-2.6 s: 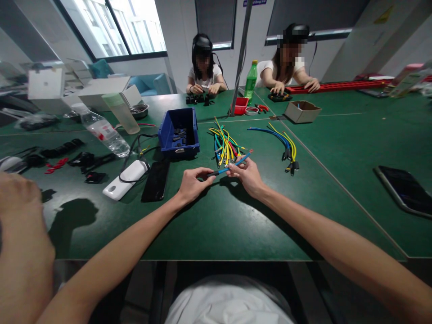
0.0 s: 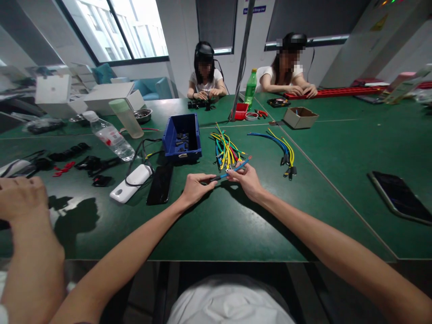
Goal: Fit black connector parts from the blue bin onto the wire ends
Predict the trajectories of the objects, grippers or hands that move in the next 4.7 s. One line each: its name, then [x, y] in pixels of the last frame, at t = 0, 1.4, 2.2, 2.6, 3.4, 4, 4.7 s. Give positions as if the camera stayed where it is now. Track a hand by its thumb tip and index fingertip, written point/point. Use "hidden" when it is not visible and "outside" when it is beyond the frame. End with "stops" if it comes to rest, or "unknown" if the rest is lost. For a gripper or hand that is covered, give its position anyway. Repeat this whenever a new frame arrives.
left hand: [217, 183]/[217, 178] [217, 179]/[218, 176] [220, 180]/[220, 177] [220, 181]/[220, 177] [219, 178]/[220, 173] [213, 177]/[222, 173] [217, 176]/[224, 172]

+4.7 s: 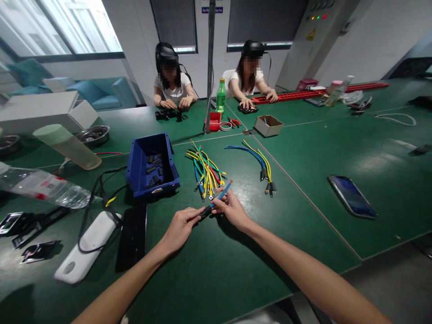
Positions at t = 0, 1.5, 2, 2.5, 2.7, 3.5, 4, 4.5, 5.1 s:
blue wire: [221, 195] [243, 174] [269, 159] [263, 152] [261, 152] [258, 155] stops
black connector sleeve: [206, 212] [235, 196] [267, 181] hidden hidden hidden hidden hidden hidden
green and yellow wire: [213, 165] [213, 165] [213, 165] [213, 165] [213, 165] [213, 165] [213, 165] [211, 163] [205, 160]
left hand: [202, 216]/[209, 207] [160, 164]/[159, 161] [167, 175]/[166, 167] [170, 177]/[168, 171] [168, 177]/[168, 172] [167, 176]/[169, 170] stops
right hand: [214, 200]/[218, 191] [241, 181]/[244, 166] [267, 164]/[270, 153] [262, 156]/[263, 149] [260, 156]/[261, 150] [258, 158]/[261, 156] [235, 156]/[238, 156] [213, 173]/[219, 172] [210, 171]/[210, 172]

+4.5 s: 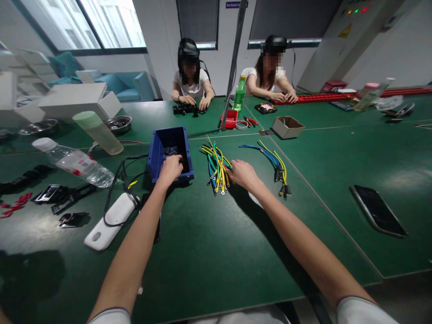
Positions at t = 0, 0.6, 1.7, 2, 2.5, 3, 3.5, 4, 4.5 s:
green and yellow wire: [225, 159] [219, 156] [232, 153] [242, 165] [235, 168] [228, 159] [223, 151] [223, 158] [232, 158]
black connector sleeve: hidden hidden hidden [178, 153] [204, 194] [197, 188] [183, 183] [191, 188] [193, 190]
left hand: [180, 165]/[183, 161] [179, 165]/[185, 162] [180, 163]/[182, 158] [177, 156]/[176, 149] [205, 196]/[208, 189] [199, 191]/[200, 185] [187, 185]/[186, 179] [195, 190]/[196, 185] [197, 190]/[197, 188]
right hand: [227, 169]/[232, 169] [223, 167]/[223, 168] [252, 161]/[246, 157] [260, 173]/[256, 169] [243, 188]/[243, 187] [229, 174]/[230, 177] [222, 168]/[225, 170] [223, 182]/[225, 184] [230, 181]/[229, 183]

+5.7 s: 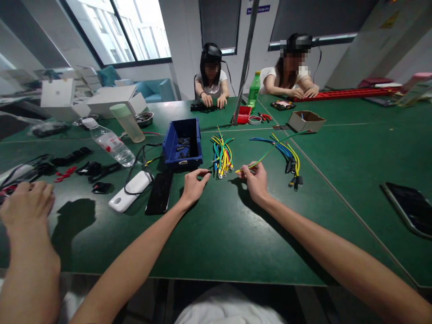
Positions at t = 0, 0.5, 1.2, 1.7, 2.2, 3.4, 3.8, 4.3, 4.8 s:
green and yellow wire: [260, 159] [270, 153] [277, 172] [273, 171] [272, 168] [278, 174] [275, 175] [274, 176] [272, 176]
black connector sleeve: [206, 173] [207, 176] [208, 176] [210, 176] [211, 178] stops
left hand: [210, 174]/[210, 173] [212, 177]/[213, 175] [213, 178]/[213, 175] [214, 180]/[215, 177] [215, 180]/[216, 177] stops
right hand: [243, 166]/[248, 166] [238, 168]/[245, 168] [238, 171]/[243, 172] [237, 170]/[244, 170] [234, 172]/[242, 172] [236, 174]/[242, 175] stops

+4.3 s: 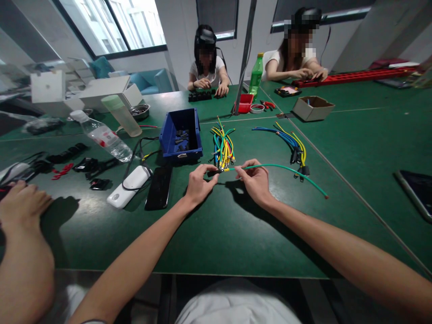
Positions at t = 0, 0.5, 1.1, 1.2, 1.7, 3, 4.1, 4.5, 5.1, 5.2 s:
green and yellow wire: [280, 167] [278, 167] [278, 166] [278, 166] [276, 166] [274, 167] stops
right hand: [236, 167]/[243, 168] [236, 167]/[242, 168] [235, 168]/[241, 169] [235, 168]/[241, 169] [234, 168]/[241, 169] [234, 169]/[240, 169] [232, 171]/[238, 171] stops

